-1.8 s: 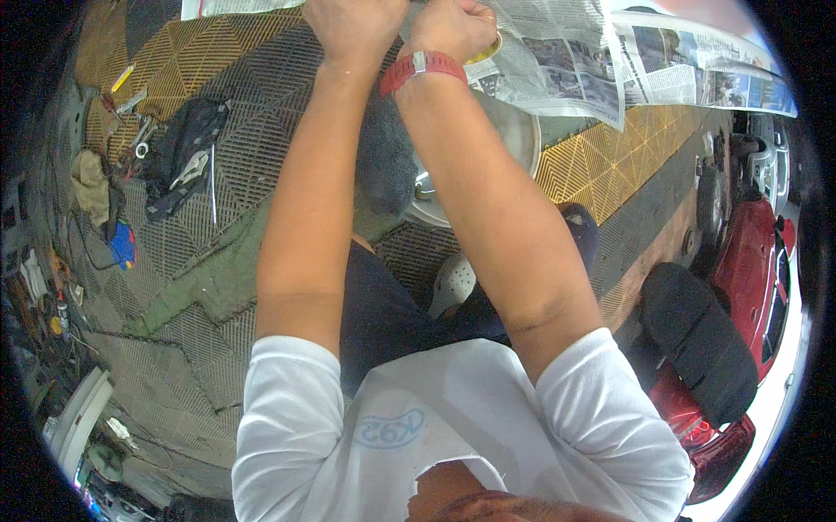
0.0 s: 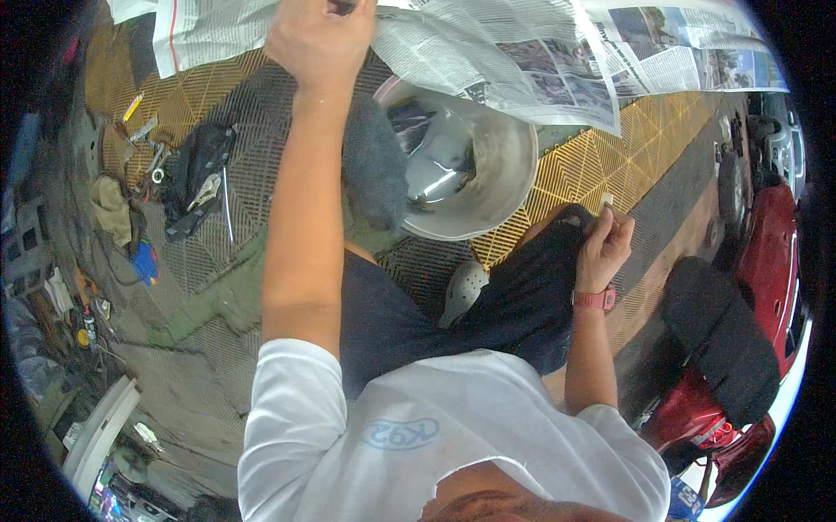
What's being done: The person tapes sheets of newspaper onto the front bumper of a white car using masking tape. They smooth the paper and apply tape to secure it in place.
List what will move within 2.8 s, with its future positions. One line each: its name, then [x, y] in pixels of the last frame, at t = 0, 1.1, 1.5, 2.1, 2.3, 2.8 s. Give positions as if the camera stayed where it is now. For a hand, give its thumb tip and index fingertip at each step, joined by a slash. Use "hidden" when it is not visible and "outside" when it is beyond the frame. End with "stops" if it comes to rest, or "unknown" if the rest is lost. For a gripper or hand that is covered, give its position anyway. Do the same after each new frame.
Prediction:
masking tape roll: [607, 204] [601, 198] [600, 196] [597, 194] [596, 193] [590, 196]
newspaper sheet with red border line: [411, 37] [406, 32] [409, 33] [417, 37] [420, 32] [414, 3]
left hand: outside [357, 10]/outside [390, 21]/[373, 3] [416, 19]/outside [402, 16]/outside [402, 46]/[376, 30]
right hand: [605, 212]/[603, 210] [601, 203]/[598, 201] [599, 201]/[596, 199] [596, 199]/[593, 199] [590, 198]/[589, 199] [569, 199]/[575, 179]

